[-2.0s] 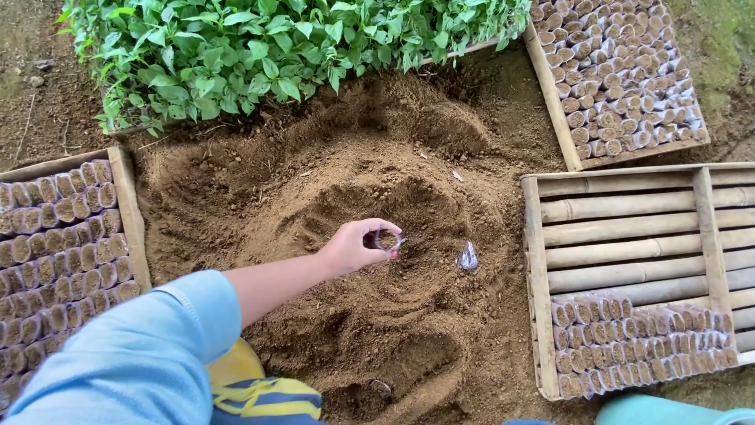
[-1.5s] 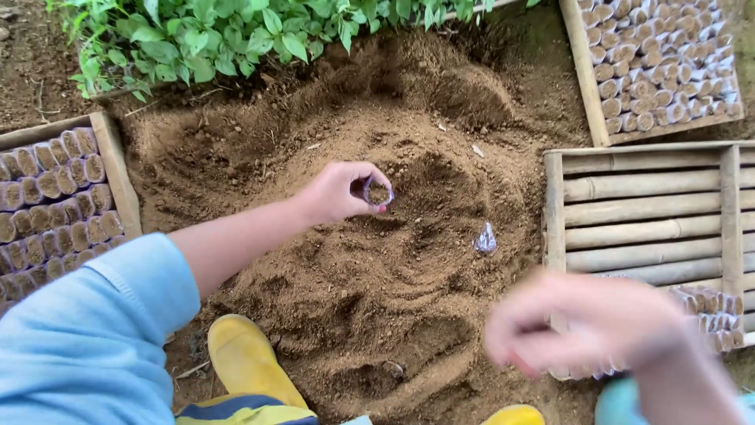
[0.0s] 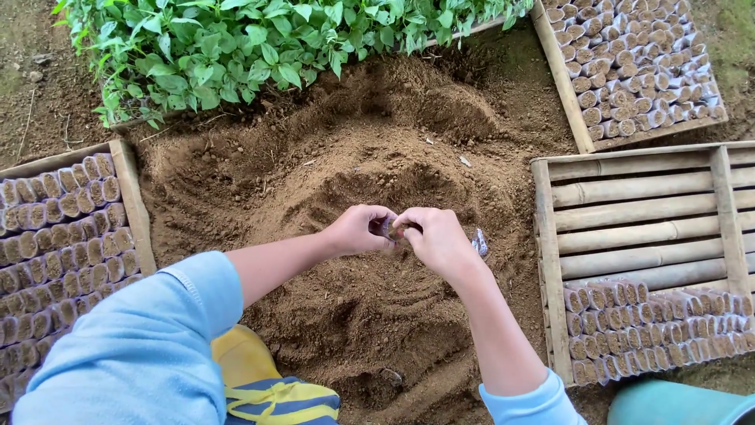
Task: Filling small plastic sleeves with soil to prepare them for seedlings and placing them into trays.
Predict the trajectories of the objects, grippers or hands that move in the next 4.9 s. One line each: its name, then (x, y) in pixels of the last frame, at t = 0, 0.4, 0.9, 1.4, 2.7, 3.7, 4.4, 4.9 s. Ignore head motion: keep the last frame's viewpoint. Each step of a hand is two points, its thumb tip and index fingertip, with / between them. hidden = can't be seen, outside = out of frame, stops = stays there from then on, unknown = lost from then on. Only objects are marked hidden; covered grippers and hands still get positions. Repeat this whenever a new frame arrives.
soil-filled small plastic sleeve: (390, 229) (395, 228) (397, 230) (394, 227) (396, 232) (396, 232) (406, 227) (407, 227)
left hand: (397, 251)/(398, 227) (395, 247)/(395, 225) (394, 249)/(397, 225) (397, 249)/(402, 218) (397, 252)/(405, 227) (400, 251)/(406, 225) (408, 240)/(413, 217) (411, 246)/(415, 216)
right hand: (408, 234)/(395, 229) (407, 227)/(402, 215) (409, 209)/(405, 195) (396, 227)/(409, 199) (391, 224)/(398, 209) (393, 230)/(396, 210) (410, 222)/(408, 204) (410, 226)/(410, 205)

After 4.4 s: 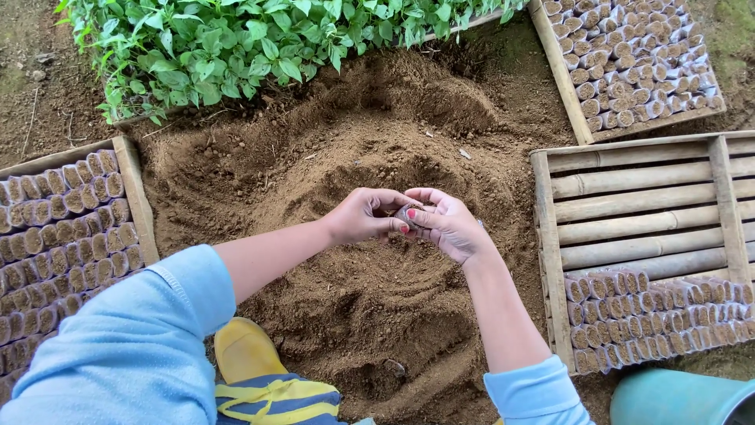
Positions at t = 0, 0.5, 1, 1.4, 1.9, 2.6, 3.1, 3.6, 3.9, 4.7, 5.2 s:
soil-filled small plastic sleeve: (407, 217) (408, 217) (406, 218) (399, 217) (395, 219) (397, 221) (402, 225) (405, 226) (400, 221) (400, 196) (410, 207)
left hand: (409, 229)/(413, 207) (411, 235)/(415, 206) (413, 237)/(415, 208) (411, 238)/(413, 209) (409, 239)/(412, 212) (407, 240)/(414, 213) (405, 239)/(419, 212) (401, 231)/(416, 210) (421, 246)/(425, 215) (402, 205)/(408, 173) (407, 220)/(412, 194)
right hand: (410, 212)/(409, 195) (410, 215)/(410, 195) (407, 216)/(404, 193) (398, 217)/(397, 193) (399, 221)/(395, 191) (398, 218)/(396, 197) (403, 222)/(404, 196) (406, 222)/(406, 198) (404, 219)/(407, 195) (390, 190)/(412, 176) (413, 201)/(401, 199)

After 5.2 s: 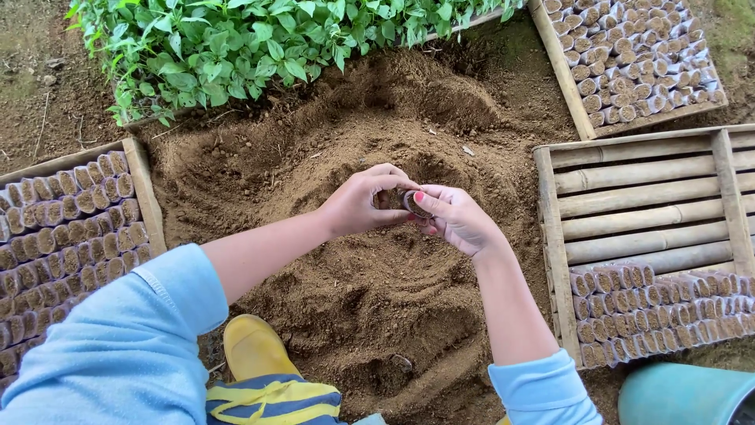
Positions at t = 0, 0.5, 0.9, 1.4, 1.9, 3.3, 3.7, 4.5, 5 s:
soil-filled small plastic sleeve: (414, 202) (417, 204) (417, 207) (421, 208) (420, 214) (412, 198) (415, 204) (408, 204) (446, 206)
left hand: (412, 215)/(416, 189) (422, 218)/(424, 193) (422, 217)/(433, 191) (424, 215)/(434, 189) (422, 214)/(434, 204) (420, 214)/(423, 187) (423, 226)/(428, 192) (430, 231)/(440, 210) (480, 249)/(508, 215)
right hand: (417, 196)/(405, 194) (420, 197)/(407, 192) (419, 202)/(408, 193) (422, 195)/(414, 197) (424, 209)/(407, 191) (417, 194)/(407, 182) (417, 187)/(407, 180) (411, 195)/(411, 179) (465, 208)/(464, 193)

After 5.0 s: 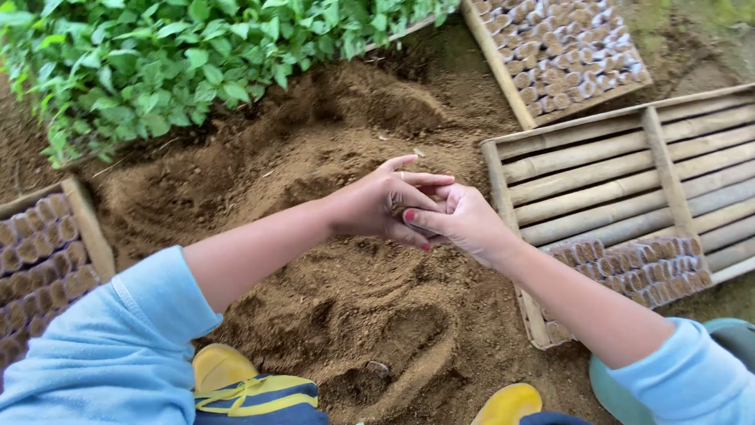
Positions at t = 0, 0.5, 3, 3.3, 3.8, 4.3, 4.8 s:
soil-filled small plastic sleeve: (403, 209) (438, 231) (601, 249) stops
small clear plastic sleeve: hidden hidden (422, 226) (431, 233) (405, 209) (371, 197) (357, 217)
left hand: (423, 249)/(445, 213) (468, 255)/(494, 192) (353, 371)/(344, 365) (336, 332)/(334, 303) (337, 252)/(348, 221) (377, 217)/(382, 196) (364, 233)/(365, 211)
right hand: (406, 212)/(406, 197) (484, 260)/(496, 219) (433, 241)/(422, 237) (434, 241)/(425, 233) (411, 208)/(407, 205) (391, 190)/(386, 188) (385, 247)/(382, 235)

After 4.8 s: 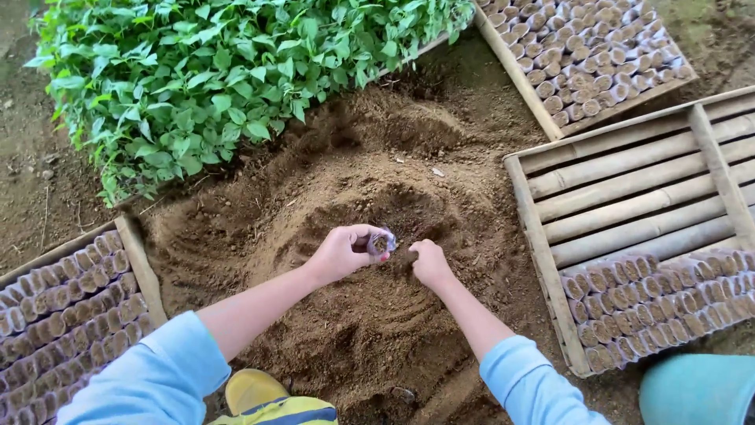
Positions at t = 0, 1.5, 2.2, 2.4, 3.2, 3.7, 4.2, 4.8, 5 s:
left hand: (386, 260)/(387, 237) (375, 246)/(372, 243) (369, 251)/(370, 245) (381, 256)/(375, 253) (377, 259)/(375, 255) (381, 262)/(384, 243) (378, 265)/(381, 244) (379, 267)/(380, 245) (377, 262)/(381, 234)
right hand: (413, 265)/(410, 253) (409, 255)/(404, 255) (414, 258)/(412, 255) (411, 241)/(409, 231) (382, 250)/(380, 243) (398, 246)/(382, 240) (391, 244)/(391, 230) (383, 253)/(381, 237) (385, 242)/(381, 229)

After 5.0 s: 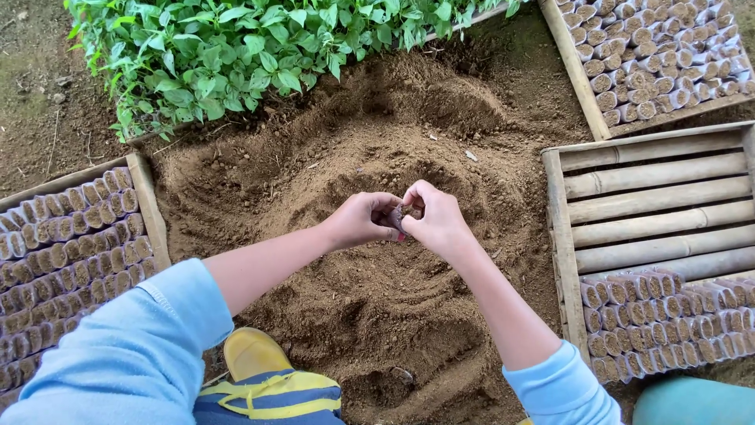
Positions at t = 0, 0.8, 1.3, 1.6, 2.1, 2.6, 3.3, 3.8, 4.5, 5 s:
small clear plastic sleeve: (395, 220) (378, 219) (382, 223) (387, 222) (393, 227) (394, 225) (393, 219) (401, 219) stops
left hand: (398, 241)/(406, 212) (388, 242)/(392, 215) (383, 246)/(391, 219) (392, 247)/(397, 221) (398, 249)/(396, 229) (398, 249)/(402, 225) (397, 244)/(401, 214) (405, 244)/(408, 209) (405, 243)/(407, 223) (402, 245)/(404, 217)
right hand: (409, 221)/(407, 207) (424, 227)/(417, 227) (406, 254)/(399, 243) (421, 228)/(421, 216) (407, 235)/(391, 223) (393, 223)/(405, 203) (454, 178)/(480, 139) (405, 256)/(407, 244) (429, 230)/(407, 217) (409, 197)/(422, 167)

